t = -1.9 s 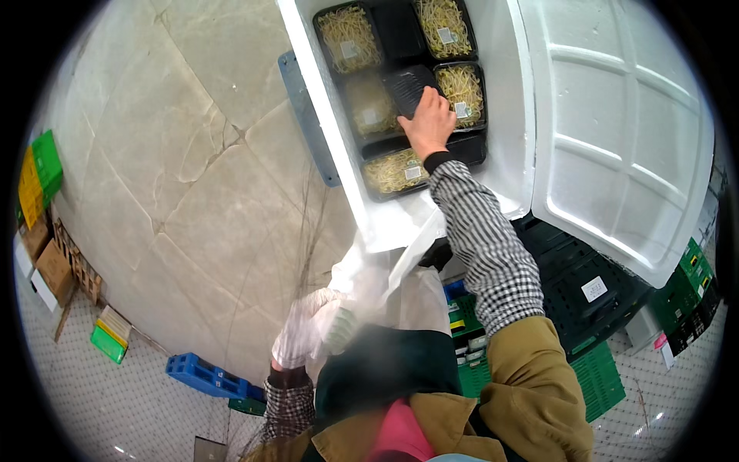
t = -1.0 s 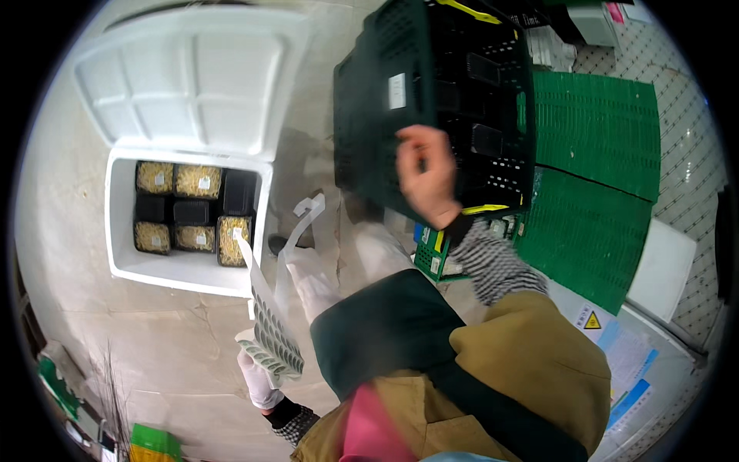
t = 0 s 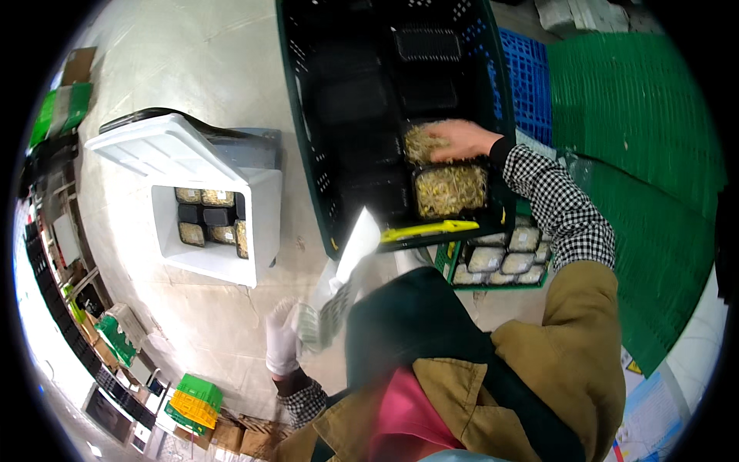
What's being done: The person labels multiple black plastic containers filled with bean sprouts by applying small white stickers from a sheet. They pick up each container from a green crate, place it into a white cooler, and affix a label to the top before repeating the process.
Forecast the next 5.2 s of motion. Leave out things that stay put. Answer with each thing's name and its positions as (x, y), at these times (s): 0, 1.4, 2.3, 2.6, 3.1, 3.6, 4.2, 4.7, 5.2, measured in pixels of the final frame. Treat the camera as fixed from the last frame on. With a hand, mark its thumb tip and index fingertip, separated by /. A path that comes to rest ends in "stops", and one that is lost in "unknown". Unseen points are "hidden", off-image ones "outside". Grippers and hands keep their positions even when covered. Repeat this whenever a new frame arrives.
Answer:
black plastic sprout container: (350, 98) (335, 107) (356, 117) stops
black plastic sprout container: (344, 58) (344, 58) (344, 58) (344, 58) (344, 58) (349, 25) (368, 43) (362, 36) (362, 36)
sheet of green stickers: (341, 283) (372, 259) (372, 273) (367, 280) (389, 278) (409, 263) (401, 227) (466, 185) (506, 262)
strip of white labels: (327, 281) (312, 254) (310, 268) (307, 279) (315, 279) (337, 278) (325, 255) (330, 267) (429, 273)
left hand: (300, 311)/(306, 307) (323, 285)/(329, 283) (316, 297)/(325, 294) (294, 306)/(302, 302) (321, 293)/(329, 288) (330, 249)/(338, 246) (317, 211)/(326, 209) (315, 216)/(320, 195) (441, 231)/(444, 222)
right hand: (437, 161)/(427, 130) (358, 122)/(330, 80) (389, 205)/(363, 175) (383, 182)/(369, 170) (362, 104)/(358, 88) (361, 16)/(358, 3) (380, 20)/(381, 1) (536, 183)/(533, 172) (527, 287)/(533, 292)

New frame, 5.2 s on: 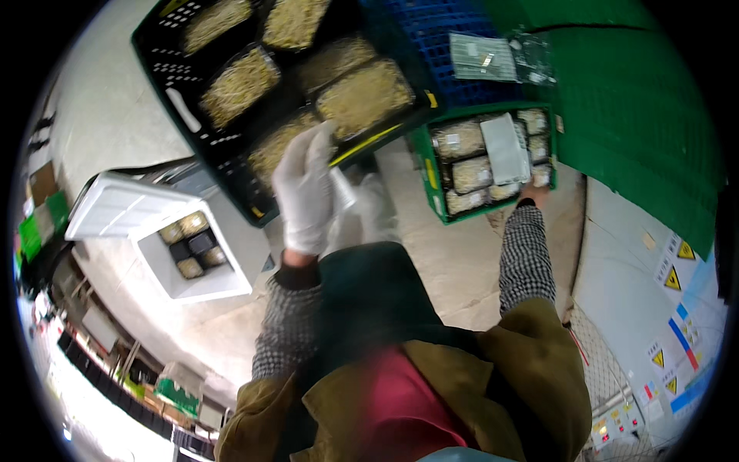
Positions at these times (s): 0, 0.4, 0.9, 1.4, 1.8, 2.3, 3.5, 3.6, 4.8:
strip of white labels: (343, 191) (351, 164) (269, 164) (219, 177) (228, 159) (251, 106) (242, 183) (240, 177) (289, 156)
left hand: (324, 135)/(332, 126) (328, 115)/(343, 109) (252, 130)/(263, 127) (204, 159)/(217, 147) (212, 133)/(228, 127) (244, 89)/(253, 91) (229, 171)/(229, 150) (227, 165)/(228, 146) (275, 140)/(286, 134)
right hand: (537, 183)/(547, 187) (362, 154)/(361, 135) (244, 48)/(245, 49) (238, 12)/(249, 2) (240, 9)/outside (261, 109)/(261, 102) (261, 73)/(286, 46) (261, 71)/(285, 46) (313, 6)/outside

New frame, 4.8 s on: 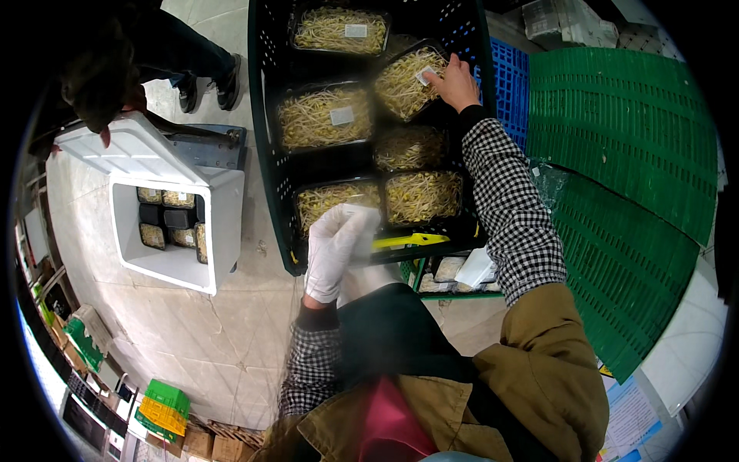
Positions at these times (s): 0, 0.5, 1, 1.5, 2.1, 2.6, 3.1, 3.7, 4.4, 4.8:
strip of white labels: (367, 237) (376, 220) (390, 224) (410, 204) (414, 261) (416, 247) (407, 246) (352, 297) (332, 293) (342, 301)
left hand: (362, 216)/(370, 212) (382, 194)/(381, 186) (413, 121)/(411, 117) (423, 146)/(427, 151) (430, 256)/(424, 249) (433, 222)/(430, 211) (400, 238)/(403, 241) (350, 322)/(352, 307) (329, 311)/(330, 297) (340, 308)/(343, 295)
right hand: (426, 73)/(455, 55) (433, 77)/(455, 70) (433, 83)/(439, 84) (432, 152)/(427, 146) (443, 198)/(450, 200) (439, 186)/(449, 186) (428, 219)/(422, 216) (364, 210)/(374, 211) (360, 200)/(369, 201) (362, 204)/(370, 202)

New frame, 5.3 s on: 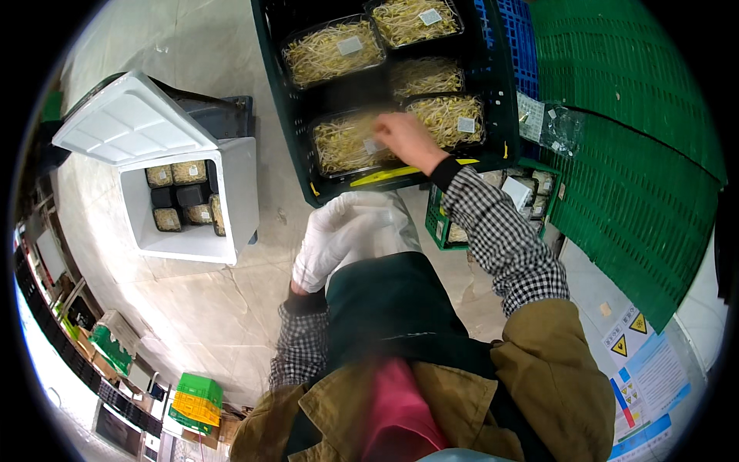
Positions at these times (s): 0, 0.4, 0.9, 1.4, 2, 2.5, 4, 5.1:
sheet of green stickers: (516, 192) (516, 192) (516, 192) (516, 192) (516, 192) (501, 200) (411, 219) (426, 227)
strip of white labels: (381, 225) (414, 170) (408, 192) (400, 190) (477, 243) (485, 204) (396, 249) (379, 273)
left hand: (373, 216)/(381, 208) (410, 152)/(413, 149) (413, 191)/(412, 185) (403, 190)/(404, 180) (477, 241)/(471, 245) (487, 230)/(484, 228) (399, 198)/(398, 208) (386, 235)/(383, 239)
right hand: (381, 132)/(385, 127) (425, 150)/(422, 141) (446, 80)/(453, 81) (431, 80)/(438, 77) (581, 154)/(574, 155) (507, 213)/(510, 217) (462, 202)/(464, 198) (473, 110)/(477, 90)

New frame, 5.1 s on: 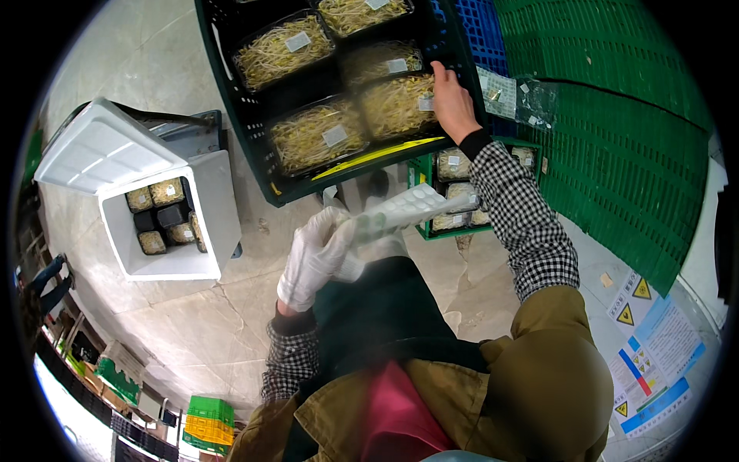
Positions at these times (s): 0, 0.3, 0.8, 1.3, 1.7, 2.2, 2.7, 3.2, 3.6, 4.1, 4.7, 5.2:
sheet of green stickers: (398, 214) (380, 212) (337, 216) (385, 216) (375, 217) (385, 220) (389, 224) (390, 231) (396, 215) (400, 210) (398, 206) (396, 205)
strip of white labels: (349, 266) (321, 269) (316, 255) (324, 265) (309, 259) (316, 256) (319, 259) (310, 257) (322, 246) (326, 241) (323, 238) (322, 235)
left hand: (351, 225)/(349, 230) (317, 223)/(320, 229) (306, 208)/(309, 211) (320, 221)/(326, 226) (300, 216)/(307, 219) (311, 213)/(319, 220) (314, 216)/(321, 221) (313, 213)/(322, 219) (324, 199)/(329, 210) (328, 195)/(336, 206) (324, 193)/(333, 203) (324, 191)/(331, 201)
right hand: (435, 89)/(437, 68) (392, 89)/(393, 91) (327, 193)/(325, 184) (348, 119)/(354, 119) (323, 164)/(322, 163) (347, 125)/(353, 125) (345, 121)/(350, 111) (422, 55)/(423, 54) (421, 57)/(423, 59) (424, 53)/(425, 54) (423, 60)/(427, 62) (414, 59)/(420, 59)

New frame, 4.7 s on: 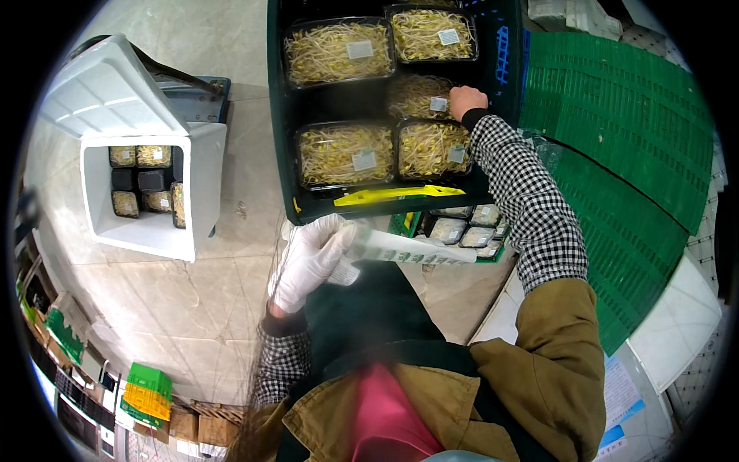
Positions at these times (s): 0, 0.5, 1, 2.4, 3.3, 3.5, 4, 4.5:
black plastic sprout container: (434, 149) (434, 149) (438, 146) (352, 154) stops
sheet of green stickers: (410, 248) (408, 246) (420, 242) (417, 233) (413, 234) (411, 231) (402, 207) (386, 212)
strip of white labels: (343, 273) (342, 269) (359, 260) (348, 273) (348, 276) (348, 274) (334, 254) (350, 247)
left hand: (354, 230)/(356, 238) (354, 227)/(355, 235) (377, 222)/(375, 228) (364, 230)/(368, 214) (361, 234)/(367, 231) (361, 233)/(363, 233) (334, 199)/(343, 196) (351, 201)/(351, 196)
right hand: (458, 101)/(460, 102) (454, 101)/(458, 101) (455, 128)/(454, 121) (449, 122)/(446, 131) (441, 95)/(443, 96) (444, 87)/(445, 85) (425, 120)/(414, 120) (371, 190)/(366, 171)

